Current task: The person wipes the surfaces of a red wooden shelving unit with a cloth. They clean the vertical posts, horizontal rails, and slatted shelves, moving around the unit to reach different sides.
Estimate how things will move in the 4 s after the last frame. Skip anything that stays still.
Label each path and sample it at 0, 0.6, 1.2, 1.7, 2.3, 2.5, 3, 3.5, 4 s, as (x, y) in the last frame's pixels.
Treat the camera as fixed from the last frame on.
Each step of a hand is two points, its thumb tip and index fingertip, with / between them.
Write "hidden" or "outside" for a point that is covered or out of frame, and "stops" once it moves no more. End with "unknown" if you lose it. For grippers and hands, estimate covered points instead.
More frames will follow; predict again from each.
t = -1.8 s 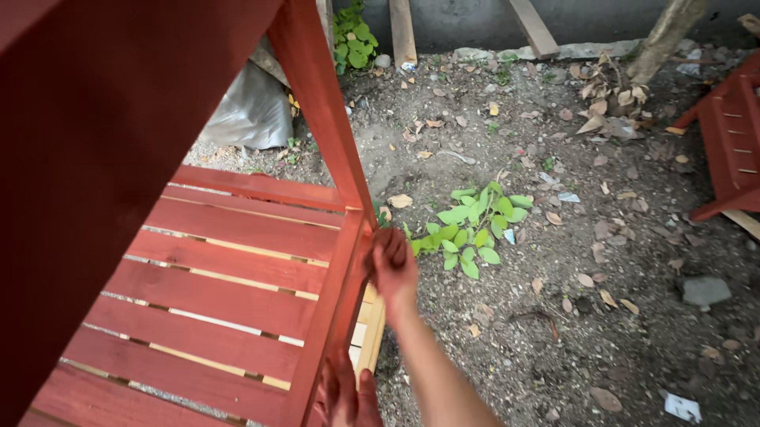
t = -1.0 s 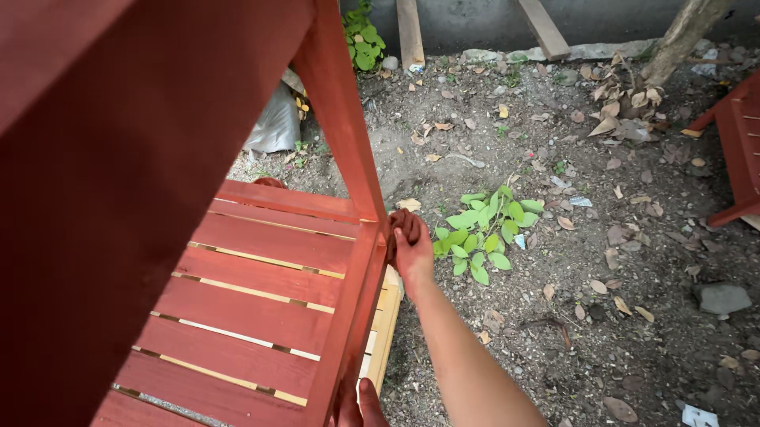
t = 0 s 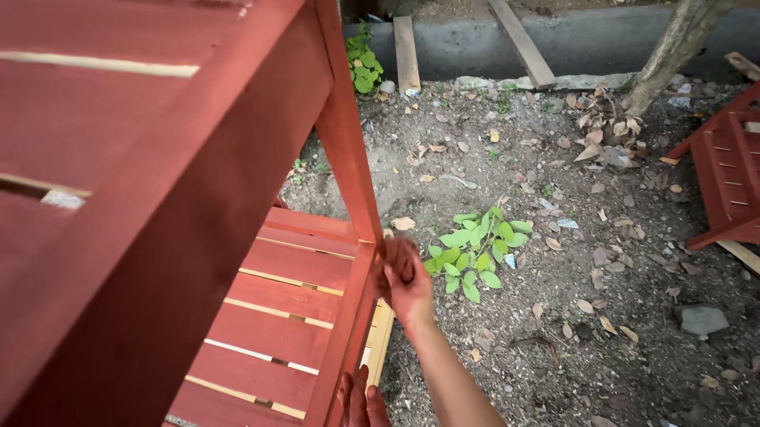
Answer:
red-stained cloth: (389, 263) (385, 288) outside outside outside (260, 395) (399, 281) hidden hidden
left hand: (369, 389)/(362, 373) outside/(346, 415) outside outside outside outside/(168, 422) (210, 377)/(206, 339) (201, 309)/(191, 275) (232, 288)/(245, 281)
right hand: (387, 268)/(399, 245) (381, 293)/(387, 279) outside/(354, 421) outside outside/(245, 414) (243, 409)/(279, 361) (427, 257)/(427, 239) (384, 247)/(379, 227) (368, 272)/(371, 252)

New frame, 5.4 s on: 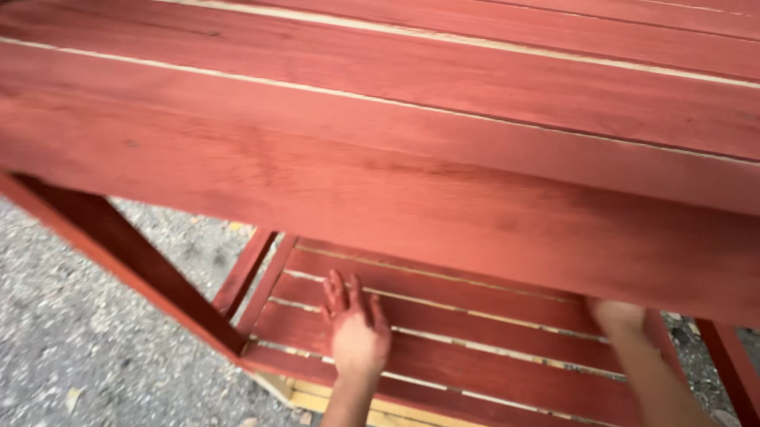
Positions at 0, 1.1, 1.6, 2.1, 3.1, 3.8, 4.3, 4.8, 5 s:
red-stained cloth: hidden (607, 303) (300, 259) (586, 318) (381, 301) (479, 355) (285, 319) (632, 389) (650, 380)
left hand: (374, 296)/(349, 274) (367, 331)/(339, 306) (309, 334)/(291, 308) (403, 334)/(377, 310) (344, 334)/(323, 311) (346, 374)/(324, 350) (265, 392)/(255, 368) (410, 369)/(385, 343) (423, 374)/(401, 350)
right hand: (606, 267)/(611, 256) (620, 314)/(629, 284) (320, 276)/(298, 250) (592, 337)/(579, 297) (394, 318)/(379, 293) (487, 377)/(480, 346) (290, 361)/(275, 323) (611, 414)/(614, 369) (622, 402)/(633, 370)

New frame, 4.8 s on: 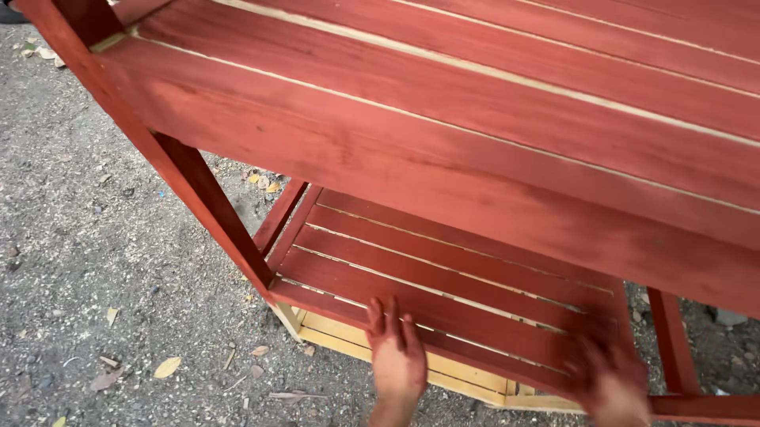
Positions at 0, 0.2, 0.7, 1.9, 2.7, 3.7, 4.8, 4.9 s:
red-stained cloth: (590, 350) (609, 346) (326, 293) outside outside outside outside outside
left hand: (406, 314)/(387, 292) (416, 319)/(399, 299) (302, 317)/(291, 298) (462, 324)/(450, 295) (633, 290)/(673, 183) (589, 66)/outside outside outside
right hand: (570, 368)/(578, 332) (582, 362)/(596, 336) (323, 307)/(320, 264) outside/(613, 420) outside (664, 59)/outside outside outside

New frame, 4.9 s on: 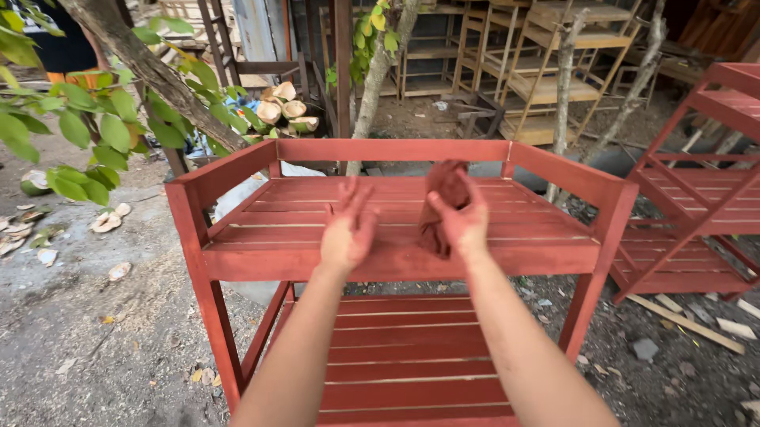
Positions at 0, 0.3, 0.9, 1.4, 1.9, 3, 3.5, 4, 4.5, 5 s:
red-stained cloth: (444, 202) (536, 235) (371, 252) (261, 260) (559, 266) (605, 270) (607, 279) (604, 272) (479, 267) (312, 269)
left hand: (379, 213)/(372, 187) (347, 255)/(337, 223) (254, 328)/(248, 297) (241, 310)/(223, 278) (468, 272)/(451, 230) (516, 284)/(506, 244) (518, 284)/(508, 244) (485, 289)/(472, 249) (400, 291)/(384, 253) (253, 315)/(222, 278)
right hand: (433, 193)/(457, 168) (542, 220)/(545, 207) (369, 257)/(382, 247) (277, 286)/(256, 258) (551, 290)/(558, 250) (590, 294)/(596, 258) (590, 298)/(596, 263) (575, 278)/(627, 249) (451, 282)/(490, 246) (293, 294)/(315, 247)

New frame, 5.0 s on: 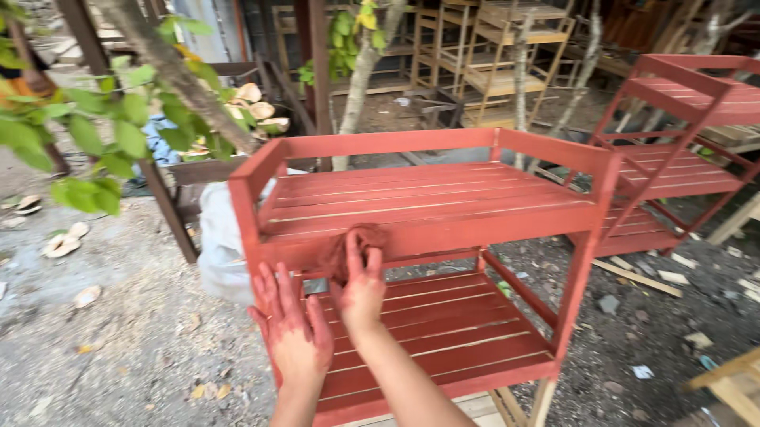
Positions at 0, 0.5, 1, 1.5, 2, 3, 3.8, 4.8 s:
red-stained cloth: (351, 253) (254, 265) (264, 266) (266, 277) (268, 310) (307, 333) (368, 319) (465, 270)
left hand: (312, 298)/(278, 266) (231, 318)/(190, 288) (248, 299)/(212, 266) (245, 307)/(208, 274) (220, 322)/(185, 293) (281, 295)/(282, 271) (399, 277)/(342, 239) (486, 222)/(429, 225)
right hand: (334, 279)/(354, 231) (253, 296)/(251, 243) (262, 299)/(253, 256) (269, 307)/(256, 267) (273, 338)/(257, 299) (303, 328)/(295, 295) (405, 282)/(395, 275) (499, 254)/(452, 256)

